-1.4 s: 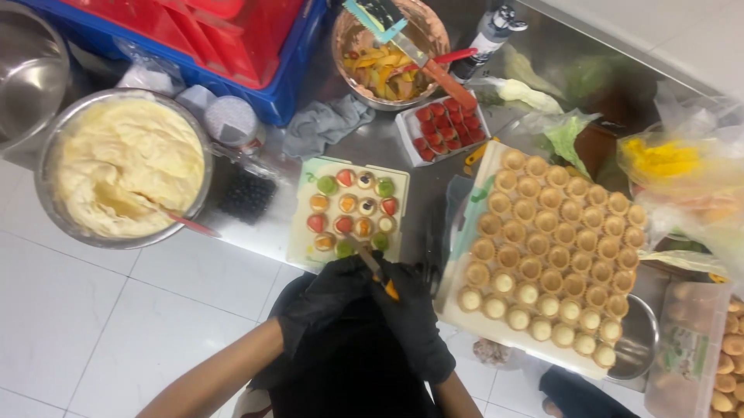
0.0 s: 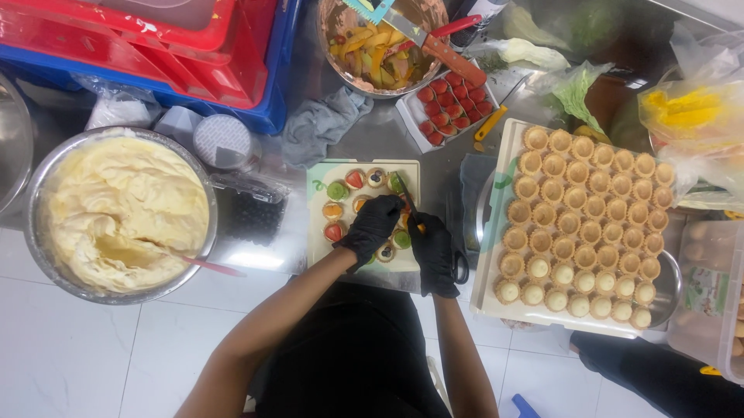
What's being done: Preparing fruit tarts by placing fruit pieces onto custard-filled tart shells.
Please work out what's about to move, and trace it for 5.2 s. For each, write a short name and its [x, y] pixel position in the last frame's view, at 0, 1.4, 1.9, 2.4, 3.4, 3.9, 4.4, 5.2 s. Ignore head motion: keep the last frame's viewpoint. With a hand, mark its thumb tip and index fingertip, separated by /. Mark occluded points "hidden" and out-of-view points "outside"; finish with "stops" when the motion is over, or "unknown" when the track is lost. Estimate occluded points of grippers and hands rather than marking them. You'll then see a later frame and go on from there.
small orange-handled knife: [409, 206] [470, 251] stops
piping bag of white cream: [709, 170] [709, 170] [709, 170] [709, 170] [709, 170] [709, 170] [738, 172] outside
left hand: [396, 212]/[400, 203] [302, 285]/[305, 282] [308, 275]/[312, 295] [314, 291]/[321, 301] [314, 286]/[312, 269] unknown
right hand: [410, 221]/[414, 216] [426, 267]/[434, 247] [421, 275]/[437, 258] [420, 292]/[428, 272] [427, 300]/[428, 280] [684, 329]/[690, 313] [647, 173]/[648, 171] outside

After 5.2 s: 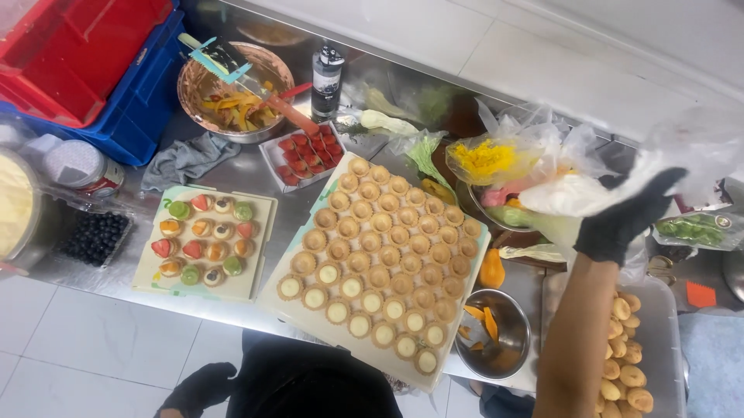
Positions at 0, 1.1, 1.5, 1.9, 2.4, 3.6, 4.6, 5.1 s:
piping bag of white cream: [604, 193] [228, 168] [276, 166] [266, 171] [271, 176] [260, 173] [269, 171] [254, 157]
left hand: [236, 382]/[235, 370] [226, 239]/[231, 194] [227, 225]/[238, 201] [232, 224]/[240, 200] [233, 227]/[240, 203] [227, 227]/[232, 211] [237, 223]/[245, 172] [226, 232]/[250, 190]
right hand: [663, 171]/[662, 162] [243, 195]/[246, 197] [270, 195]/[280, 183] [266, 194]/[277, 184] [297, 226]/[305, 219] [307, 221]/[307, 224] [257, 165]/[250, 178] [235, 162]/[227, 185]

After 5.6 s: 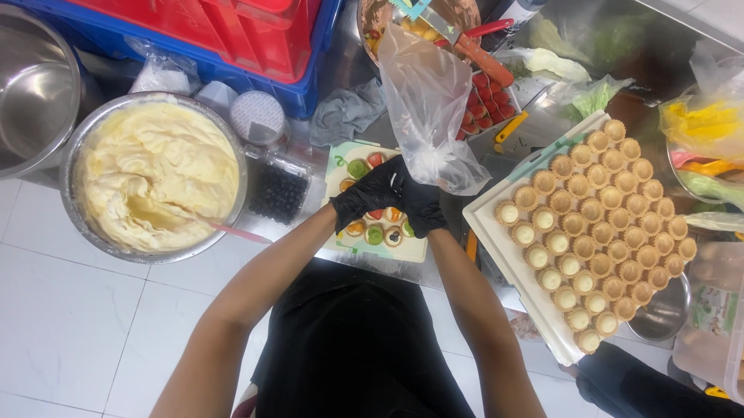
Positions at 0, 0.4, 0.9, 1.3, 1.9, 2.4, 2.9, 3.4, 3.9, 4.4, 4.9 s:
piping bag of white cream: [428, 137] [428, 137] [428, 137] [428, 136] [430, 139] [522, 173] [658, 191] outside outside stops
grey cloth: [348, 113] [348, 113] [348, 113] [348, 113] [348, 113] [348, 113] [348, 113] [348, 113] [348, 113] [348, 113] [363, 116]
left hand: [405, 210]/[408, 179] [407, 204]/[404, 183] [408, 204]/[402, 184] [412, 202]/[403, 185] [412, 208]/[406, 186] [434, 211]/[445, 135] [357, 249]/[368, 232] [368, 261]/[378, 239] [357, 279]/[364, 246] [362, 198]/[360, 169] [349, 121]/[346, 105]
right hand: [402, 167]/[403, 160] [402, 173]/[405, 162] [400, 178]/[402, 163] [403, 175]/[407, 163] [427, 165]/[421, 169] [518, 153]/[491, 171] unknown

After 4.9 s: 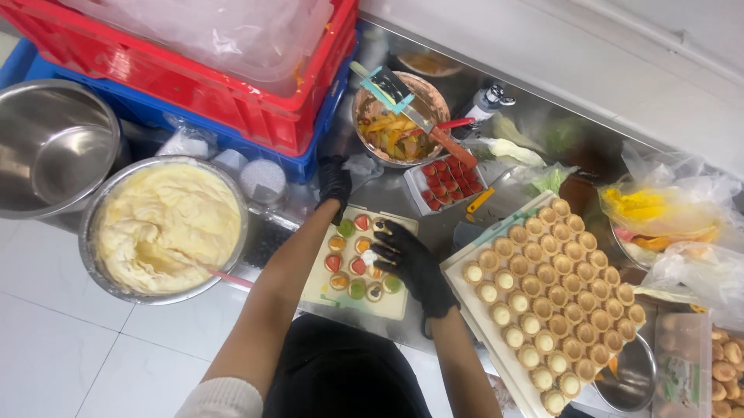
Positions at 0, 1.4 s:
right hand: [395, 241]/[383, 226] [363, 158]/[356, 156]

